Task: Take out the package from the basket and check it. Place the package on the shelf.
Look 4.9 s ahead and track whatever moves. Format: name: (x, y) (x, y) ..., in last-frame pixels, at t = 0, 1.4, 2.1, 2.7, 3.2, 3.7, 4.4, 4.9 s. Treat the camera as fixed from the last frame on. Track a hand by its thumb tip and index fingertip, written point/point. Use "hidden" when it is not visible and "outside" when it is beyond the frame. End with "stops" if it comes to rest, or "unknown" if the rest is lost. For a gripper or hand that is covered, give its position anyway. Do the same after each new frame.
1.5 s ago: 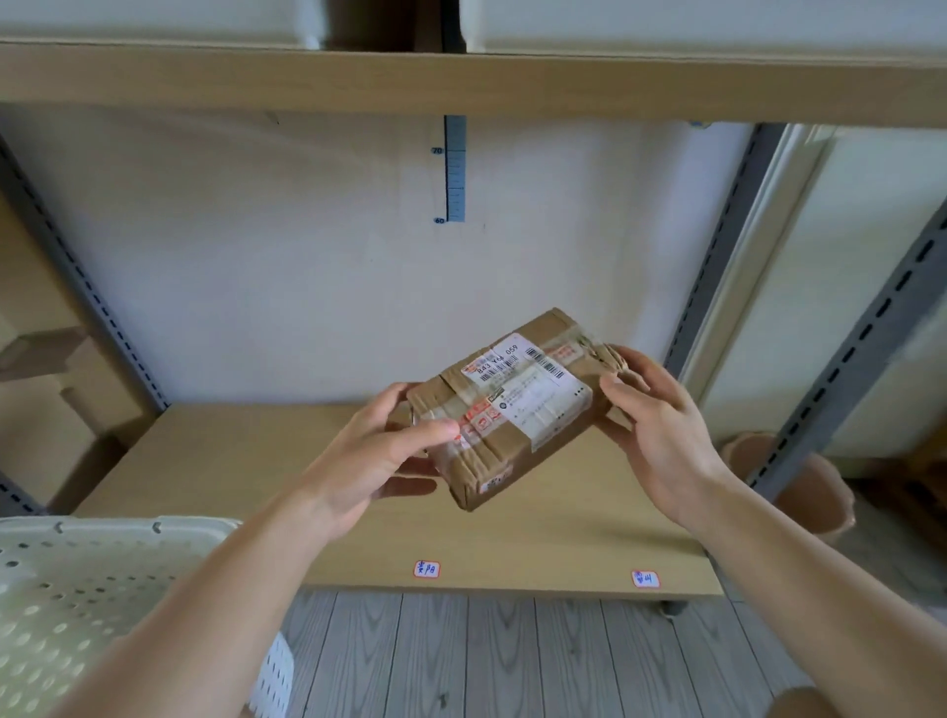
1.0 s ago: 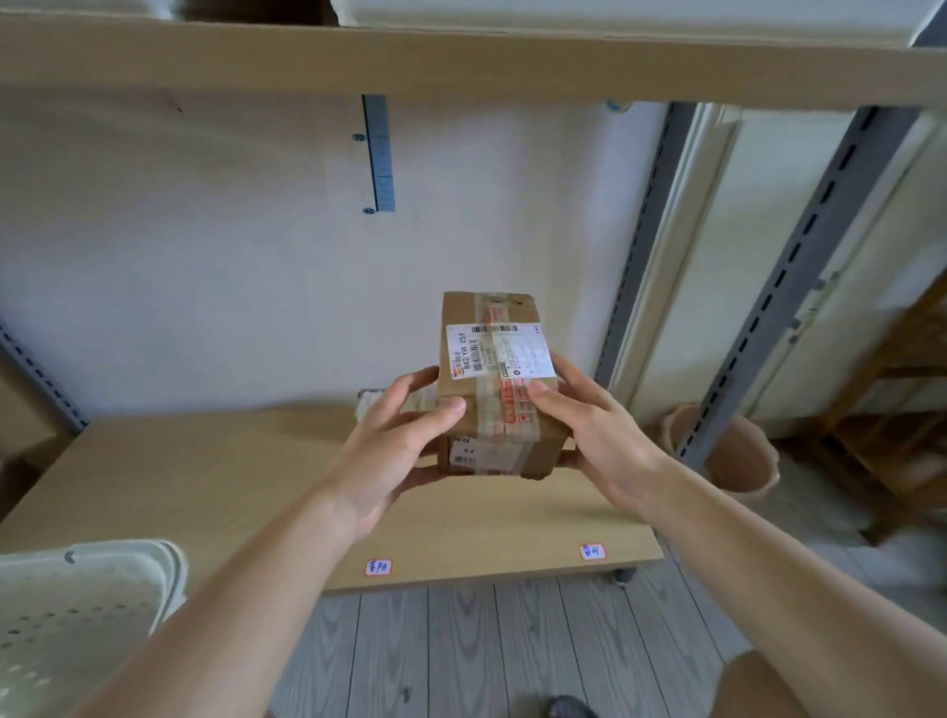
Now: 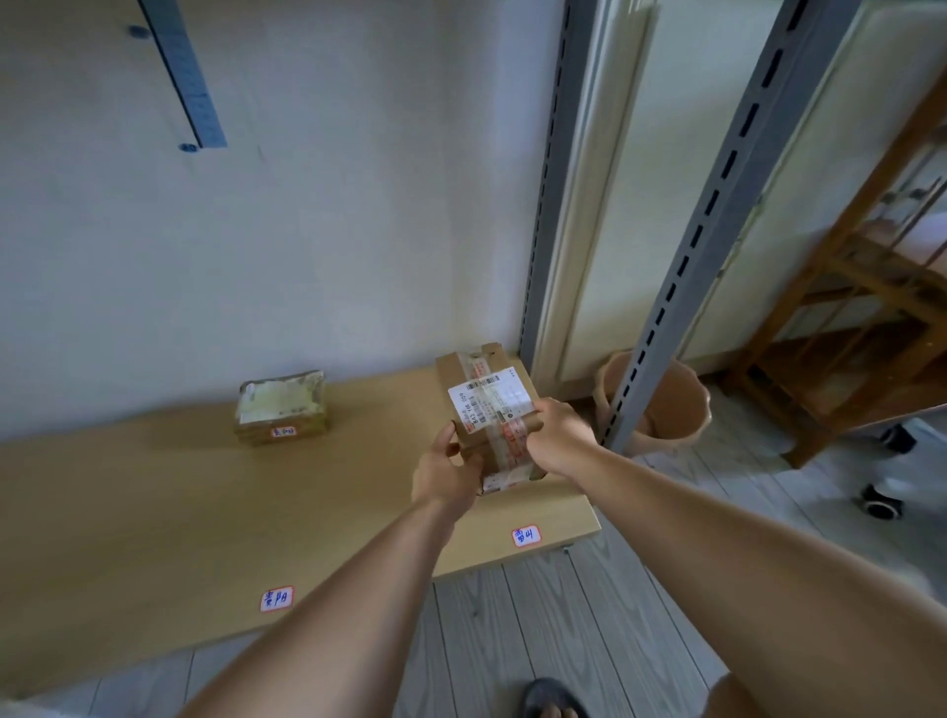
cardboard box with red-printed tape: (493, 415) (419, 486) stops
crumpled brown package with EMS label: hidden hidden outside outside outside outside (165, 327) (83, 316)
left hand: (473, 455)/(473, 422) (424, 395)/(392, 317) outside outside outside outside (154, 308)/(136, 263) (44, 324)/(38, 298)
right hand: (543, 438)/(533, 396) (407, 436)/(418, 332) outside outside outside outside (262, 242)/(361, 201) (180, 354)/(271, 318)

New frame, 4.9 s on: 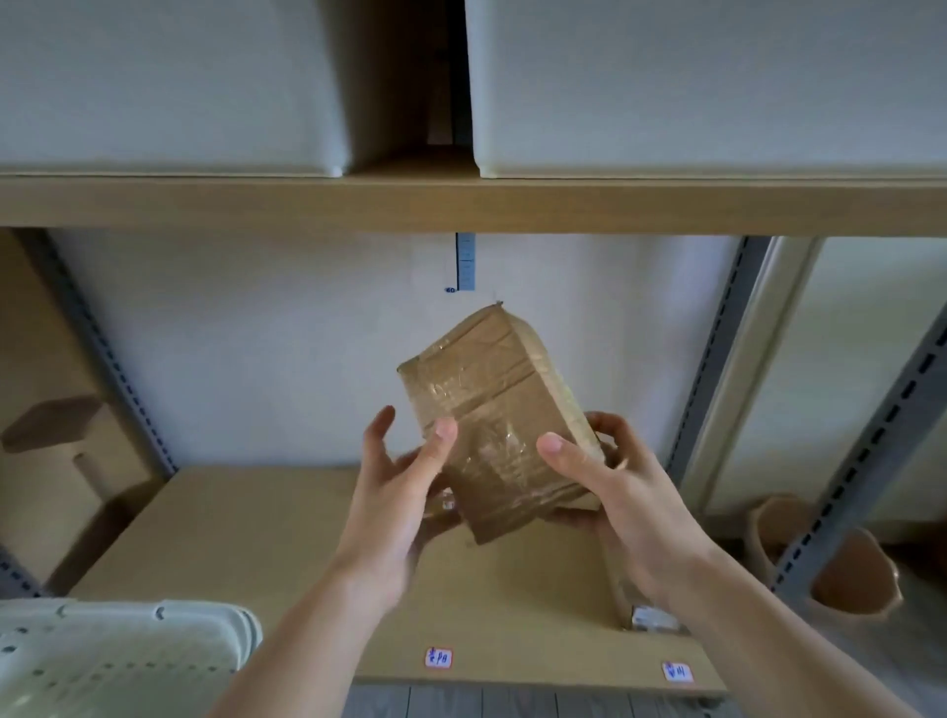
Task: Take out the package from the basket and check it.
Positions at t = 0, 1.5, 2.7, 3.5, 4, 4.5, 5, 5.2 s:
crumpled brown package with EMS label: (499, 422) (475, 438) (508, 417) (500, 405) (472, 404) (495, 431) (494, 419) (493, 421)
left hand: (464, 420)/(421, 396) (429, 419)/(493, 424) (436, 429)/(395, 393) (394, 416)/(410, 377) (455, 458)/(377, 343) (425, 444)/(387, 373) (451, 440)/(437, 456) (446, 446)/(385, 474)
right hand: (548, 452)/(551, 429) (494, 513)/(512, 392) (598, 429)/(595, 341) (619, 379)/(570, 382) (548, 444)/(491, 467) (620, 372)/(557, 404) (550, 393)/(542, 348) (568, 438)/(563, 354)

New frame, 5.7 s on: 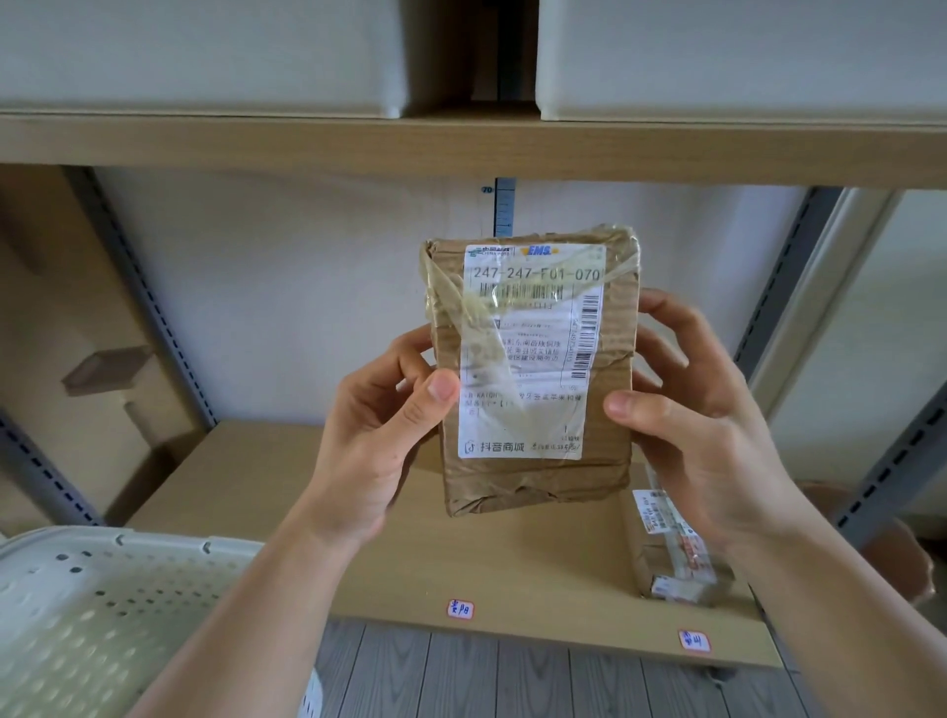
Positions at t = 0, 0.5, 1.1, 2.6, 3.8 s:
crumpled brown package with EMS label: (533, 370) (542, 363) (501, 431) (465, 500) (470, 496)
left hand: (464, 376)/(431, 423) (473, 360)/(427, 406) (427, 387)/(462, 384) (431, 544)/(439, 500) (468, 534)/(423, 495)
right hand: (618, 407)/(617, 309) (627, 405)/(628, 306) (538, 462)/(547, 382) (469, 535)/(495, 502) (475, 548)/(494, 512)

